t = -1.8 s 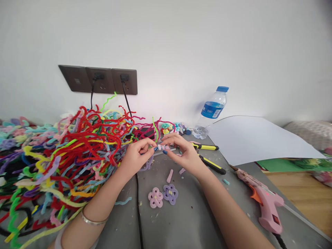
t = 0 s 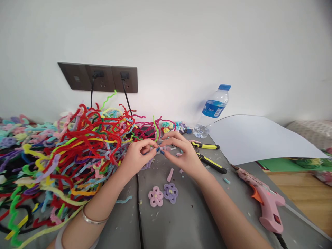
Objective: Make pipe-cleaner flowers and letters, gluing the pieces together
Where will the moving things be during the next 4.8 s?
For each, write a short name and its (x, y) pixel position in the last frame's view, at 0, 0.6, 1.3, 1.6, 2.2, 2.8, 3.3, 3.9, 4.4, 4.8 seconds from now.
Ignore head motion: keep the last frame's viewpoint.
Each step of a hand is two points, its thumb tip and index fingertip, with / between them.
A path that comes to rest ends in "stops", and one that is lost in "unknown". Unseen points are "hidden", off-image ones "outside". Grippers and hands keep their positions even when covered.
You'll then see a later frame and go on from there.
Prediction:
coiled lilac-white pipe-cleaner piece: (160, 148) (160, 148) (162, 146) (162, 146) (161, 146) (160, 142) (162, 144) (163, 146) (165, 152) (164, 160)
left hand: (155, 149)/(156, 151) (155, 148)/(156, 151) (153, 146)/(155, 148) (153, 147)/(155, 148) (154, 147)/(156, 148) (152, 144)/(153, 145) (154, 145)/(155, 146) (155, 146)/(156, 148) (156, 153)/(156, 154) (154, 161)/(155, 163)
right hand: (164, 149)/(160, 149) (163, 149)/(160, 149) (165, 149)/(162, 144) (167, 147)/(162, 145) (166, 147)/(162, 148) (173, 139)/(168, 140) (168, 143)/(166, 146) (167, 144)/(168, 148) (183, 129)/(176, 134) (181, 130)/(178, 134)

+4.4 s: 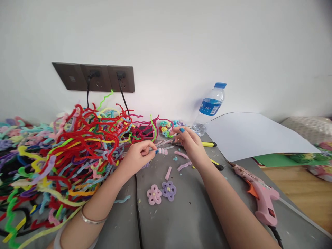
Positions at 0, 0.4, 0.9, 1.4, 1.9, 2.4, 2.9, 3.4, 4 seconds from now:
coiled lilac-white pipe-cleaner piece: (163, 151) (162, 159) stops
short pink pipe-cleaner piece: hidden hidden hidden hidden hidden hidden (143, 148) (143, 142) (152, 145)
bent purple pipe cleaner: (146, 165) (146, 165) (146, 165) (146, 165) (146, 165) (153, 162) stops
left hand: (154, 152)/(154, 153) (152, 160)/(154, 162) (148, 157)/(153, 159) (147, 151)/(150, 150) (143, 148)/(149, 145) (142, 154)/(147, 148) (144, 150)/(149, 147) (138, 134)/(138, 133) (155, 146)/(156, 140)
right hand: (180, 128)/(173, 133) (178, 128)/(175, 133) (177, 129)/(176, 133) (176, 133)/(174, 143) (173, 136)/(171, 144) (172, 137)/(170, 144) (171, 138)/(170, 144) (172, 137)/(169, 141) (160, 148)/(159, 147)

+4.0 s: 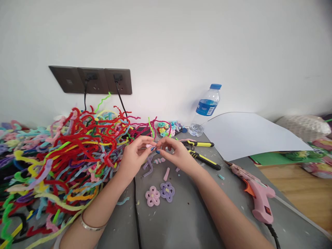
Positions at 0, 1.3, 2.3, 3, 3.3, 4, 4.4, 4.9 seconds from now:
short pink pipe-cleaner piece: (150, 147) (130, 132) (200, 121) (157, 155) (158, 155) (158, 156) (158, 157) hidden
left hand: (153, 147)/(154, 141) (136, 138)/(132, 141) (130, 136)/(131, 138) (147, 147)/(150, 149) (150, 156)/(151, 159) (149, 158)/(150, 163) (149, 159)/(150, 163) (146, 152)/(147, 156)
right hand: (158, 150)/(157, 149) (161, 154)/(162, 154) (200, 124)/(202, 124) (161, 152)/(163, 153) (162, 153)/(163, 154) (164, 151)/(162, 153) (165, 153)/(163, 156) (166, 166)/(165, 168)

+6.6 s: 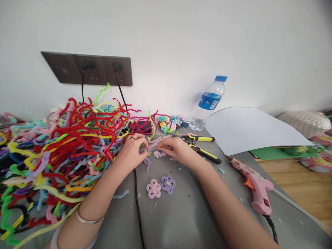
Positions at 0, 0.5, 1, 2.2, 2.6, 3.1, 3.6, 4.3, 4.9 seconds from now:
coiled lilac-white pipe-cleaner piece: (160, 155) (160, 155) (160, 154) (157, 139) (159, 141) (160, 140) (161, 139) (161, 141) (163, 141)
pink hot glue gun: (255, 181) (255, 181) (255, 181) (255, 181) (255, 181) (255, 181) (255, 181) (254, 179) (301, 190)
short pink pipe-cleaner piece: (157, 150) (162, 139) (188, 120) (162, 153) stops
left hand: (144, 150)/(147, 150) (149, 156)/(152, 156) (150, 155)/(153, 155) (147, 142)/(150, 142) (150, 142)/(153, 144) (152, 144)/(155, 142) (152, 142)/(154, 142) (153, 143)/(154, 143) (154, 142)/(155, 143)
right hand: (160, 149)/(158, 152) (166, 137)/(167, 139) (191, 119)/(190, 117) (169, 132)/(167, 141) (163, 141)/(162, 143) (165, 138)/(166, 141) (169, 142)/(166, 136) (247, 182)/(266, 200) (275, 198)/(269, 206)

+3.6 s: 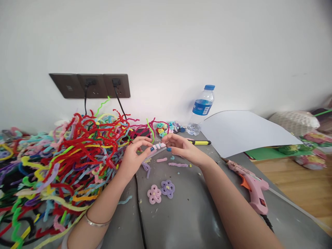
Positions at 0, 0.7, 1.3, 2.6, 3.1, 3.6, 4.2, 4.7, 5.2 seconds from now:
coiled lilac-white pipe-cleaner piece: (159, 146) (159, 147) (161, 148) (154, 142) stops
pink hot glue gun: (252, 181) (249, 180) (288, 187) (187, 146) (187, 146) (188, 146) (191, 146) stops
left hand: (151, 149)/(153, 148) (152, 150)/(153, 150) (153, 149)/(154, 150) (146, 143)/(149, 146) stops
right hand: (167, 148)/(163, 143) (244, 183)/(262, 200) (268, 197)/(264, 205) (180, 155)/(193, 175) (180, 157)/(193, 176) (180, 157)/(194, 175) (182, 157)/(193, 174) (182, 159)/(194, 176) (182, 155)/(195, 173)

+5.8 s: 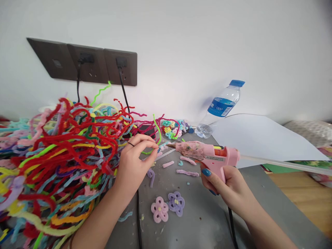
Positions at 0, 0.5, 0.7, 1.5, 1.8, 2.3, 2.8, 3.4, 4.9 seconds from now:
pink hot glue gun: (212, 154) (212, 154) (213, 154) (215, 154) (217, 153) (214, 153) (217, 152) stops
right hand: (202, 167)/(216, 191) (202, 168)/(216, 192) (202, 168)/(217, 192) (205, 167)/(215, 190) (205, 168)/(215, 189) (203, 168)/(213, 189) (206, 166)/(212, 184) (205, 166)/(219, 188) (209, 163)/(202, 172)

